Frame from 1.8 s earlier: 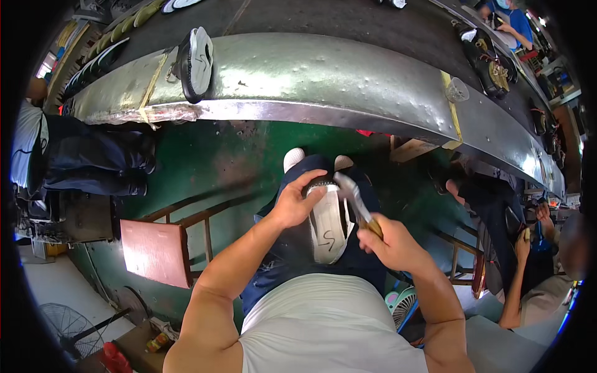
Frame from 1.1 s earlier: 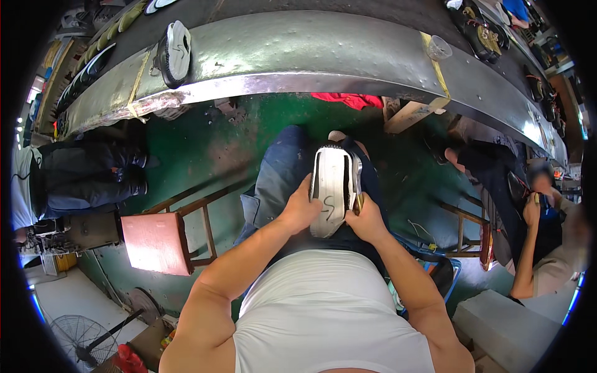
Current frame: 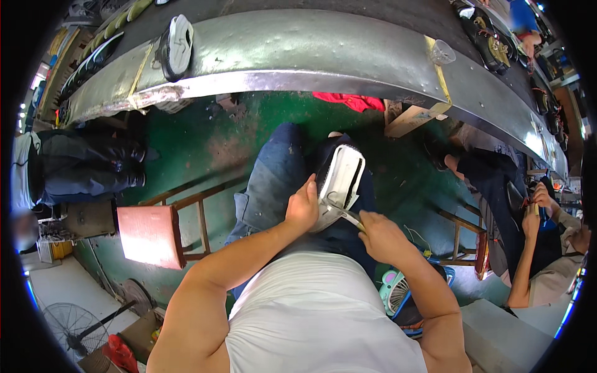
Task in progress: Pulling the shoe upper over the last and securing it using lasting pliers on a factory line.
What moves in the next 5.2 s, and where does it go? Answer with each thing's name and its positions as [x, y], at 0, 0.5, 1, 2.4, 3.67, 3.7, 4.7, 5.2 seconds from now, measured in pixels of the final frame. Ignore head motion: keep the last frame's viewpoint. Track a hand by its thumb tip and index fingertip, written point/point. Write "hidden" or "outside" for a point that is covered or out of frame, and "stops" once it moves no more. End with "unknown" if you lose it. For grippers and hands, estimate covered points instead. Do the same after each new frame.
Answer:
metal lasting pliers: [347, 214] [367, 200] [361, 193] [355, 209] [349, 206] [349, 207] [351, 220] [337, 218]
black shoe on a last with white insole: [340, 185] [346, 187] [343, 187] [327, 197] [334, 194] [334, 194] [334, 198] [327, 198]
left hand: [312, 183]/[312, 178] [330, 201]/[337, 177] [331, 206]/[341, 180] [314, 191]/[318, 184] [337, 177]/[336, 171] [337, 177]/[335, 170] [345, 183]/[342, 182] [334, 176]/[331, 178]
right hand: [360, 233]/[363, 217] [370, 225]/[373, 225] [360, 199]/[367, 199] [365, 233]/[362, 216] [344, 221]/[338, 224] [344, 221]/[337, 224] [363, 242]/[360, 223] [344, 232]/[347, 226]

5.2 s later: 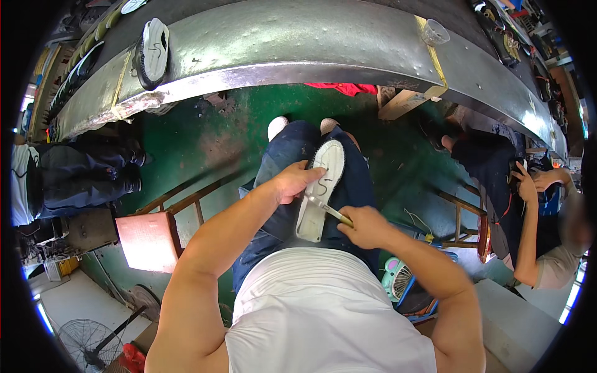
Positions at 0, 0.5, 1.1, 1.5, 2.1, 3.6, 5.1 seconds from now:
metal lasting pliers: [331, 211] [333, 227] [336, 237] [336, 231] [336, 241] [387, 123] [328, 73]
black shoe on a last with white insole: [320, 190] [331, 194] [334, 197] [330, 195] [332, 198] outside outside
black shoe on a last with white insole: hidden hidden hidden hidden hidden outside [201, 1]
left hand: [326, 168]/[323, 169] [333, 191]/[320, 171] [330, 210]/[320, 174] [328, 203]/[316, 174] [321, 219]/[310, 183] [209, 3]/outside [190, 30]/[172, 42]
right hand: [339, 226]/[342, 218] [354, 240]/[358, 229] [354, 253]/[355, 248] [352, 249]/[354, 240] [360, 250]/[360, 246] [395, 139]/[405, 115] [358, 67]/[361, 53]

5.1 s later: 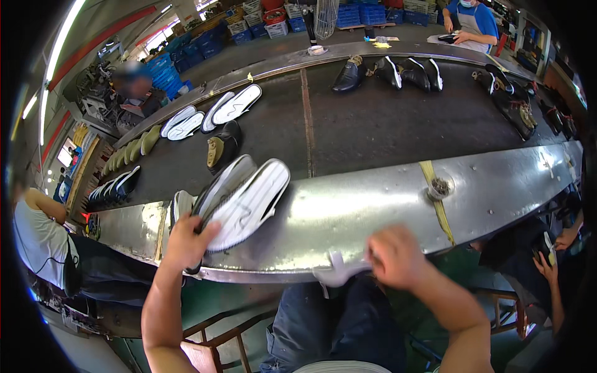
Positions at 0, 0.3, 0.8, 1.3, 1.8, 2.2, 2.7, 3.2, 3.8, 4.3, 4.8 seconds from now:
metal lasting pliers: [343, 271] [360, 322] [410, 324] [362, 356] [358, 339] [357, 342] [379, 334] [379, 324] [367, 354] [366, 352] [384, 335]
black shoe on a last with white insole: [250, 205] [252, 235] [256, 268] [328, 363] [328, 359] [329, 356] [344, 354] [349, 344] [359, 346] [354, 337] [357, 340]
black shoe on a last with white insole: [222, 189] [209, 213] [219, 213] stops
left hand: [218, 227]/[204, 230] [248, 250]/[228, 216] [287, 230]/[279, 196] [333, 342]/[330, 316] [330, 335]/[330, 315] [330, 334]/[335, 315] [349, 327]/[353, 309] [336, 345]/[338, 315] [349, 362]/[338, 332] [334, 331]/[335, 321] [350, 342]/[357, 324]
right hand: [370, 256]/[371, 246] [373, 329]/[376, 320] [413, 339]/[422, 330] outside/[359, 370] [359, 359]/[361, 356] [362, 355]/[366, 346] [374, 356]/[377, 352] [368, 347]/[380, 333] [384, 364]/[384, 350] [377, 364]/[378, 350] [391, 348]/[394, 341]

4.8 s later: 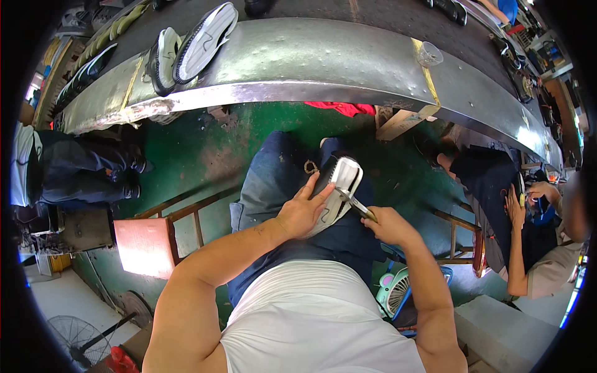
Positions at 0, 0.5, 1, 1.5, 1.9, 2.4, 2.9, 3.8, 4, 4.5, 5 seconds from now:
metal lasting pliers: [357, 204] [344, 189] [380, 200] [352, 221] [350, 208] [340, 212] [342, 210] [342, 191] [345, 201] [330, 235] [350, 242]
black shoe on a last with white insole: [334, 195] [327, 199] [323, 186] [326, 207] [335, 207] [327, 201] [327, 201] [327, 205] [325, 205] [325, 205] [334, 208]
left hand: [322, 206]/[331, 183] [312, 221]/[299, 189] [319, 199]/[315, 154] [311, 213]/[307, 210] [324, 209]/[318, 209] [326, 193]/[321, 176] [324, 199]/[331, 173] [329, 203]/[317, 177] [328, 203]/[323, 186] [330, 201]/[329, 189] [317, 234]/[311, 199]
right hand: [366, 221]/[368, 215] [350, 204]/[357, 203] [370, 220]/[369, 215] [362, 241]/[360, 223] [366, 228]/[370, 224] [341, 236]/[342, 236] [337, 227]/[335, 225] [348, 209]/[355, 213] [350, 217]/[356, 220] [342, 250]/[346, 234] [361, 255]/[365, 263]

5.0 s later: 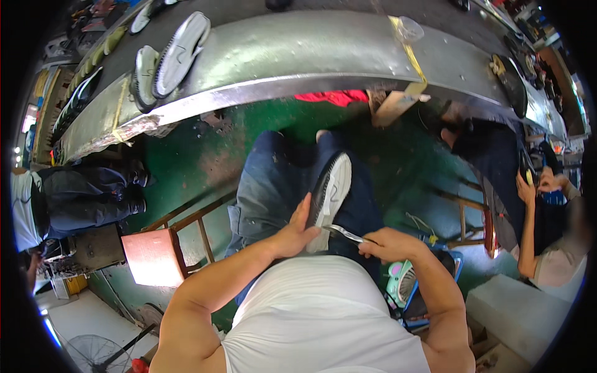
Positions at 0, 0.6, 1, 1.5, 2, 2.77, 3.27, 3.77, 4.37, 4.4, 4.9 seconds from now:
metal lasting pliers: [349, 234] [357, 210] [352, 205] [353, 202] [349, 209] [312, 185] [308, 191] [307, 174] [333, 177] [333, 178] [356, 184]
black shoe on a last with white insole: [329, 200] [273, 133] outside outside stops
black shoe on a last with white insole: [181, 54] [181, 54] [180, 56] [179, 58] [293, 196] [288, 200] [289, 201] [286, 197] [306, 199] [305, 199] [323, 198]
left hand: [315, 229]/[306, 194] [243, 170]/[246, 134] outside [196, 29]/[190, 26] [299, 174]/[289, 139] [283, 169]/[284, 150] [278, 172]/[282, 153] [278, 171]/[276, 146] [274, 149]/[280, 160] [274, 147]/[280, 157] [302, 170]/[305, 168]
right hand: [361, 247]/[367, 254] [363, 222]/[357, 230] [359, 215]/[349, 225] [361, 212]/[351, 223] [351, 234]/[351, 227] [314, 205]/[315, 200] [322, 212]/[328, 205] [309, 192]/[321, 190] [326, 209]/[329, 200] [327, 208]/[330, 199] [338, 214]/[345, 207]

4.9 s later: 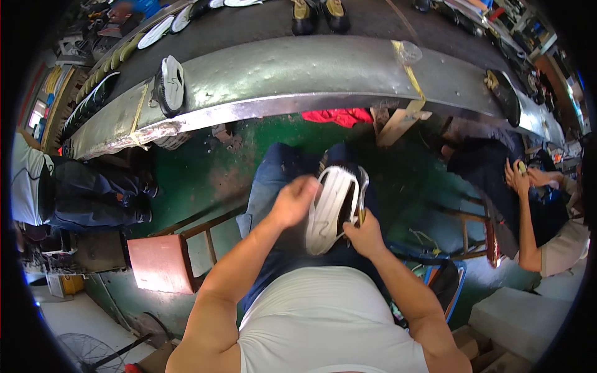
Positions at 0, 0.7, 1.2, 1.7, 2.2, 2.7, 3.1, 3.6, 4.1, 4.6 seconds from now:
metal lasting pliers: [362, 196] [343, 222] [341, 221] [359, 208] [348, 191] [345, 216] [380, 209] [355, 215] [344, 203] [354, 219]
black shoe on a last with white insole: [331, 209] [337, 209] [330, 203] [334, 205] [331, 205] [332, 204] [327, 187] [331, 208] stops
left hand: [313, 181]/[315, 180] [319, 236]/[323, 198] [308, 195]/[310, 193] [325, 210]/[329, 188] [325, 218]/[336, 196] [321, 225]/[312, 187] [335, 185]/[321, 130] [323, 200]/[319, 199] [318, 187]/[328, 191] [336, 191]/[333, 186]
right hand: [345, 223]/[352, 217] [356, 229]/[356, 214] [354, 239]/[358, 228] [367, 225]/[369, 224] [354, 203]/[358, 199] [350, 232]/[353, 226] [371, 230]/[371, 221] [363, 236]/[359, 222] [352, 217]/[360, 217] [358, 227]/[345, 232]

